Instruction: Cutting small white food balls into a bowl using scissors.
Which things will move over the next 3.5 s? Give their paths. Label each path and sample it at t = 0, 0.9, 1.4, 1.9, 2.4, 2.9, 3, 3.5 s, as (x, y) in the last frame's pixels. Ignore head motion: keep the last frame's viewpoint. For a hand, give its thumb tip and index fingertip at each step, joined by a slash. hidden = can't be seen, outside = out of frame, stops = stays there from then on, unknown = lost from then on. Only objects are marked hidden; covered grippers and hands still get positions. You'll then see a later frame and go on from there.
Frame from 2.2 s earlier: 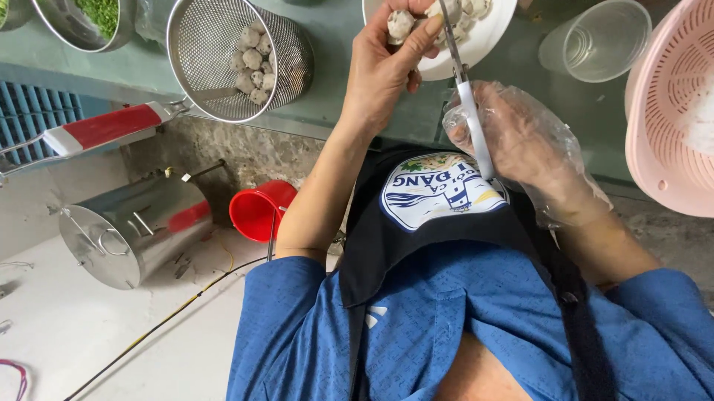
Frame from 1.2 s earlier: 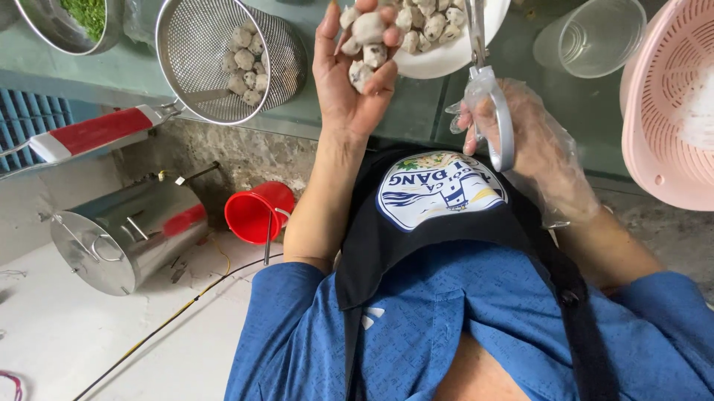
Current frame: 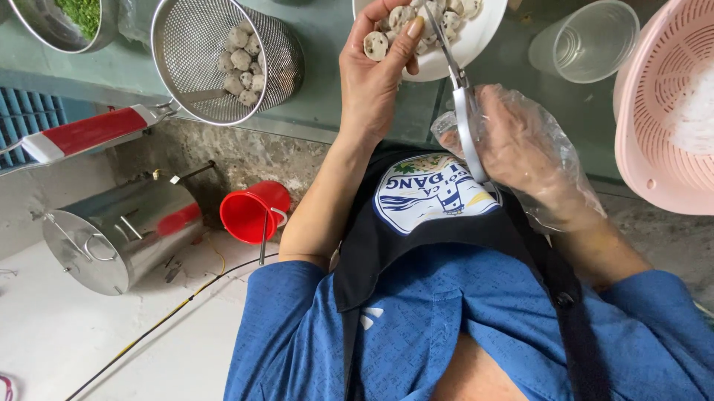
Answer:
grey-handled scissors: (460, 87) (477, 79) (486, 77) (483, 79) (459, 92) (455, 95) (458, 89) (449, 96)
handful of white food balls: (388, 36) (373, 35) (367, 30) (385, 31) (407, 36) (407, 45) (389, 45) (388, 30)
left hand: (416, 29)/(411, 12) (378, 12)/(390, 7) outside/(365, 3) (409, 21)/(404, 33) (412, 39)/(411, 18) (424, 49)/(424, 27) (412, 46)/(409, 25) (376, 43)/(374, 24)
right hand: (445, 138)/(475, 108) (473, 104)/(468, 121) (484, 102)/(472, 124) (478, 105)/(471, 119) (441, 135)/(449, 112) (450, 132)/(449, 123) (452, 121)/(448, 128) (440, 144)/(449, 115)

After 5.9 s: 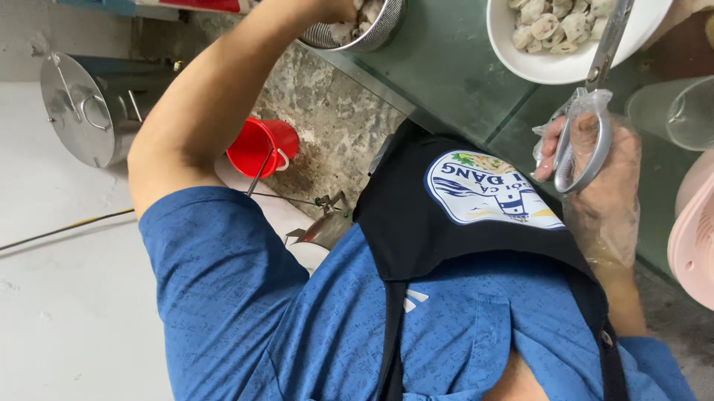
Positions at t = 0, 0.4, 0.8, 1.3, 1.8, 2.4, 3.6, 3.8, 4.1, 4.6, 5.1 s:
grey-handled scissors: (592, 89) (593, 95) (566, 106) (593, 106) (590, 108) (561, 115) (547, 112) (547, 112) (565, 106) (565, 109) (544, 115)
handful of white food balls: hidden hidden (536, 17) hidden hidden (560, 32) (537, 37) (536, 41) (521, 34) (532, 17) (565, 39)
right hand: (583, 116)/(554, 136) (584, 118)/(553, 139) (535, 151)/(538, 136) (578, 147)/(554, 128) (572, 145)/(555, 132) (538, 151)/(537, 135) (519, 150)/(538, 125) (523, 149)/(534, 133) (549, 130)/(531, 141) (554, 136)/(539, 144) (513, 158)/(531, 131)

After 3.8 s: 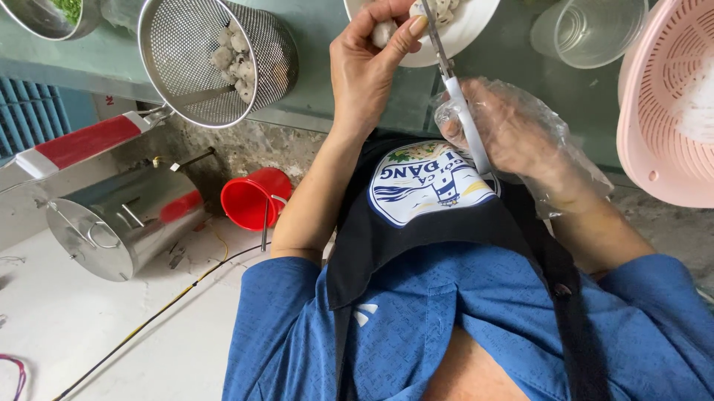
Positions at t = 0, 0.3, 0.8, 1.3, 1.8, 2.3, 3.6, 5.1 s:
grey-handled scissors: (451, 79) (460, 68) (464, 69) (450, 82) (459, 70) (452, 70) (444, 63) (453, 67)
handful of white food balls: (397, 27) (386, 25) (381, 9) (420, 15) hidden hidden hidden hidden
handful of white food balls: hidden hidden hidden hidden hidden hidden (163, 70) (385, 12)
left hand: (420, 24)/(416, 11) (405, 21)/(404, 10) (365, 10)/outside (416, 33)/(414, 11) (232, 44)/(208, 17) (230, 66)/(236, 14) (121, 39)/(149, 55) outside
right hand: (443, 124)/(451, 101) (455, 98)/(451, 111) (464, 100)/(461, 110) (440, 135)/(448, 100) (453, 100)/(454, 115) (464, 107)/(448, 117) (450, 86)/(438, 111) (445, 119)/(462, 89)

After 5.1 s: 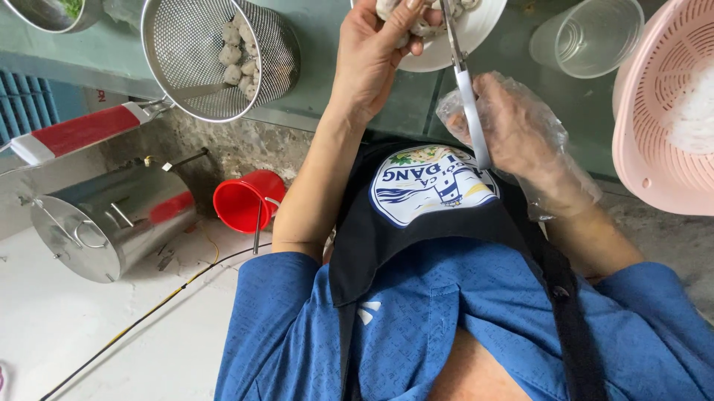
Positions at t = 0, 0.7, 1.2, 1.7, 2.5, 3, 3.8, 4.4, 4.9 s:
grey-handled scissors: (461, 71) (466, 68) (454, 77) (465, 75) (509, 58) (502, 58) (458, 84) (466, 73) (470, 70)
handful of white food balls: (399, 13) (389, 15) (412, 25) (393, 30) hidden hidden (428, 18) hidden hidden
left hand: outside outside (401, 11)/outside (413, 29)/(409, 11) (438, 45)/(454, 23) (433, 40)/(455, 20) (427, 31)/(418, 16) (238, 41)/(213, 22) (251, 63)/(241, 11)
right hand: (452, 122)/(469, 93) (457, 98)/(461, 111) (448, 124)/(462, 92) (458, 107)/(461, 120) (480, 97)/(487, 91) (471, 96)/(478, 92) (442, 124)/(448, 95) (461, 97)/(462, 128) (465, 99)/(462, 114)

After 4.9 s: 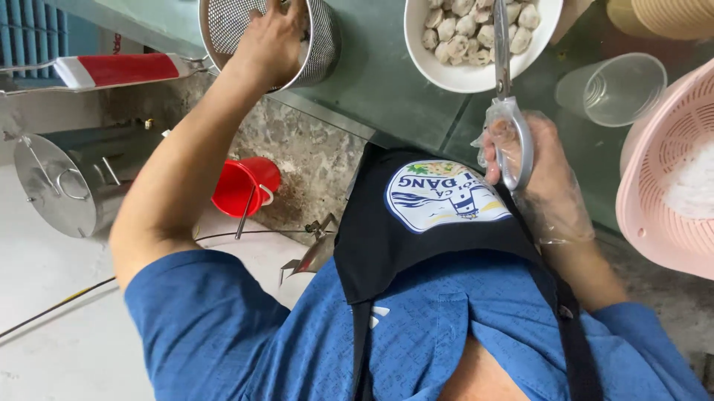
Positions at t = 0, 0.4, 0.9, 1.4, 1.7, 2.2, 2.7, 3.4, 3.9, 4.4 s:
grey-handled scissors: (504, 98) (505, 96) (492, 104) (482, 113) (488, 106) (480, 111) (483, 114) (503, 99) (506, 99) (496, 95)
handful of white food balls: hidden hidden (310, 24) (445, 55) (416, 44) (458, 46) hidden hidden hidden hidden
handful of white food balls: hidden hidden hidden hidden hidden hidden hidden hidden (280, 38) (328, 40)
left hand: (294, 49)/outside (300, 31)/(301, 18) (320, 33)/(318, 18) (459, 62)/(456, 42) (422, 43)/(428, 22) (451, 62)/(453, 33) (395, 54)/(385, 19) unknown
right hand: (495, 122)/(487, 136) (498, 123)/(488, 134) (482, 141)/(477, 133) (473, 145)/(474, 125) (477, 134)/(474, 141) (465, 160)/(494, 117) (477, 142)/(474, 152) (500, 121)/(487, 136) (501, 123)/(488, 136) (488, 119)/(481, 133)

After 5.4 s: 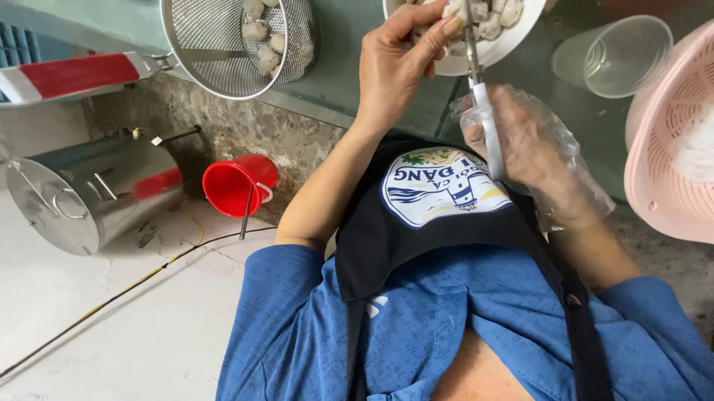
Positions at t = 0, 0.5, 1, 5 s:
grey-handled scissors: (477, 85) (482, 79) (505, 72) (477, 81)
handful of white food balls: (444, 20) (395, 19) (395, 10) hidden
left hand: (451, 29)/(454, 7) (417, 17)/(406, 8) (409, 9)/outside unknown
right hand: (463, 122)/(470, 102) (473, 110)/(473, 120) (493, 108)/(488, 108) (475, 111)/(469, 115)

